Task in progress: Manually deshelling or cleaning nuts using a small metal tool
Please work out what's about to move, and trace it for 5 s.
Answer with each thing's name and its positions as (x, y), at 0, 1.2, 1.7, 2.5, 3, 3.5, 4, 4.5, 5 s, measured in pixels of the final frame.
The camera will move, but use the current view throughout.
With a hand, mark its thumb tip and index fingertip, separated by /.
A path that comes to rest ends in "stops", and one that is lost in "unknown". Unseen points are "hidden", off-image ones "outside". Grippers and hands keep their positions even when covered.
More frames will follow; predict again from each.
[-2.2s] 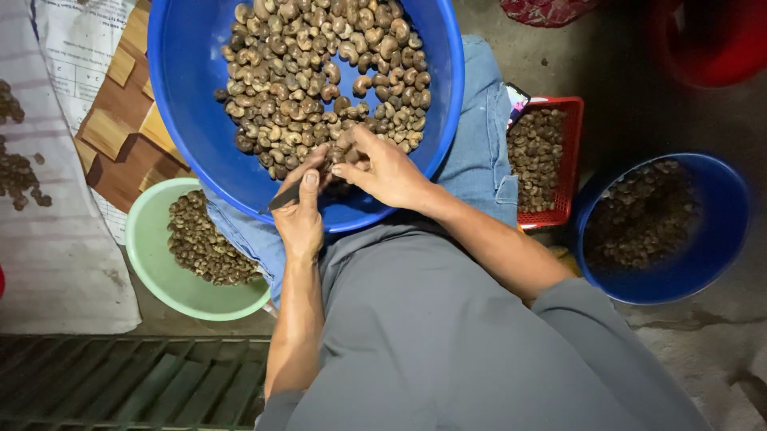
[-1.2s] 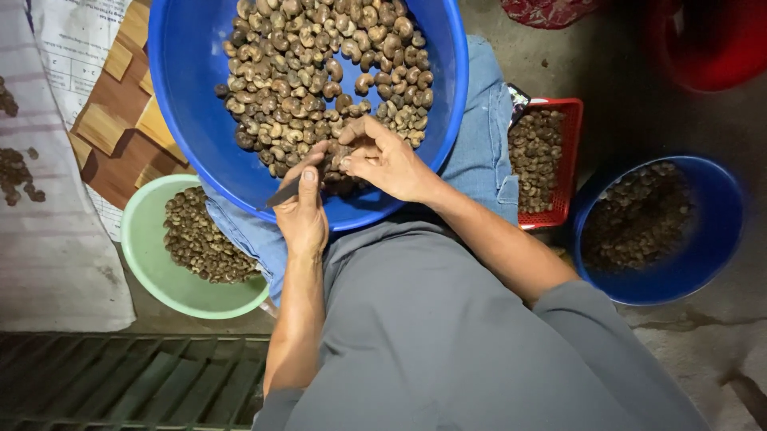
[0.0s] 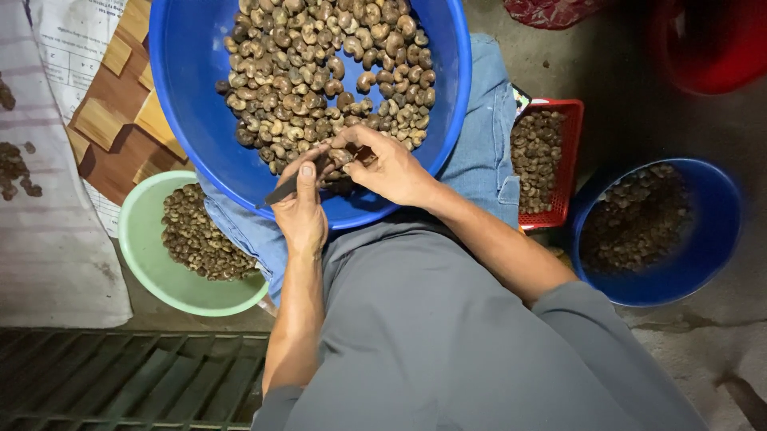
small dark metal blade: (294, 183) (297, 186) (299, 185) (305, 181) (293, 182) (276, 191) (286, 189) (296, 188) (298, 188)
left hand: (310, 168)/(316, 154) (312, 167)/(319, 152) (312, 166)/(321, 153) (320, 162)/(330, 151) (307, 163)/(317, 148) (288, 170)/(297, 151) (298, 171)/(306, 153) (314, 169)/(325, 152) (314, 168)/(324, 151)
right hand: (351, 165)/(339, 140) (349, 166)/(346, 140) (349, 168)/(346, 139) (549, 150)/(552, 149) (532, 92)/(540, 74) (353, 148)/(349, 140) (346, 159)/(338, 139) (349, 155)/(340, 130) (349, 154)/(343, 129)

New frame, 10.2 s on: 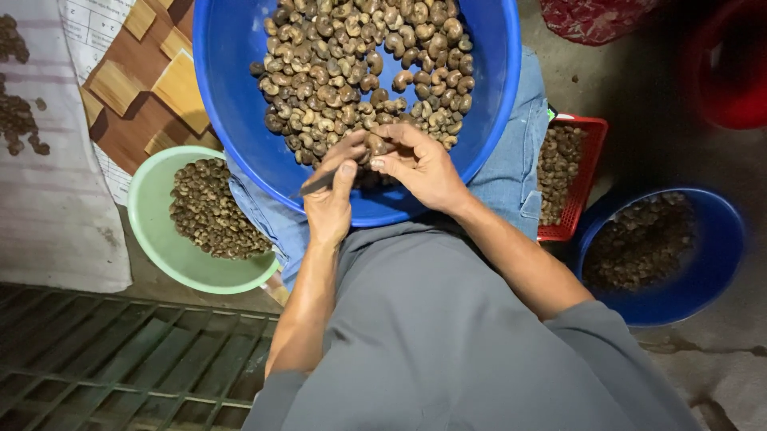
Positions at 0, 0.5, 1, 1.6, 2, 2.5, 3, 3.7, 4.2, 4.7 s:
small dark metal blade: (328, 177) (324, 176) (329, 177) (329, 169) (327, 164) (304, 168) (303, 171) (308, 176) (309, 169) (314, 175)
brown cashew nut: (375, 145) (372, 150) (378, 148) (595, 114) hidden hidden hidden hidden hidden hidden
left hand: (350, 162)/(361, 149) (345, 158)/(356, 146) (351, 160)/(359, 148) (345, 154)/(353, 140) (344, 150)/(354, 135) (318, 155)/(328, 135) (313, 160)/(322, 140) (324, 159)/(333, 141) (327, 158)/(336, 138) (331, 158)/(338, 141)
right hand: (378, 160)/(379, 129) (374, 162)/(373, 135) (376, 163)/(380, 134) (593, 113)/(599, 106) (573, 164)/(584, 165) (462, 97)/(462, 75) (380, 120)/(378, 112) (364, 145)/(351, 120) (365, 144)/(355, 113) (362, 149)/(355, 116)

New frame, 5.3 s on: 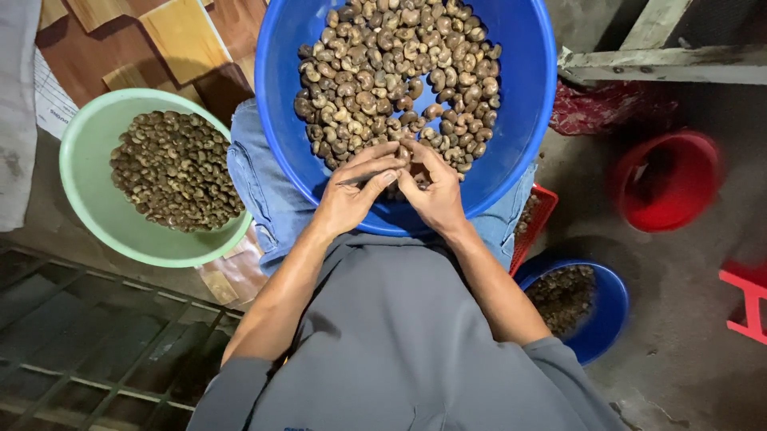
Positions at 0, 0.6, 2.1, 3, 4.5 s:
left hand: (393, 172)/(401, 160) (380, 157)/(394, 150) (391, 165)/(400, 151) stops

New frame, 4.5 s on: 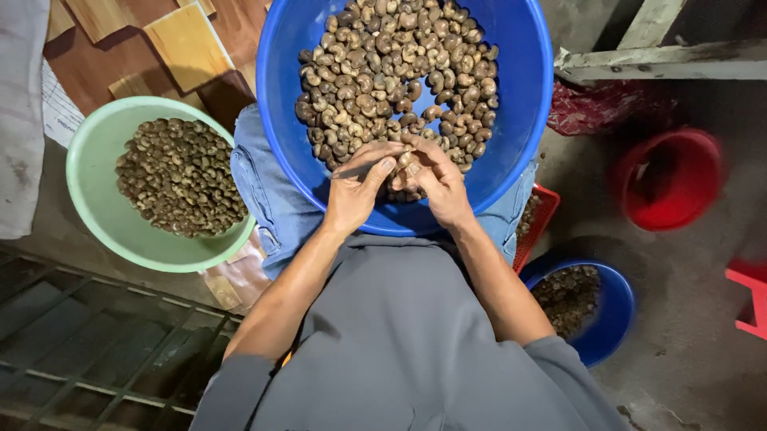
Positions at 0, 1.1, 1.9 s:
small dark metal blade: (364, 169) (364, 170) (386, 165)
brown cashew nut: (406, 159) (408, 159) (590, 190)
left hand: (389, 161)/(399, 149) (392, 168)/(401, 156) (409, 161)/(416, 156)
right hand: (414, 165)/(407, 139) (420, 165)/(405, 141) (588, 198)/(594, 179)

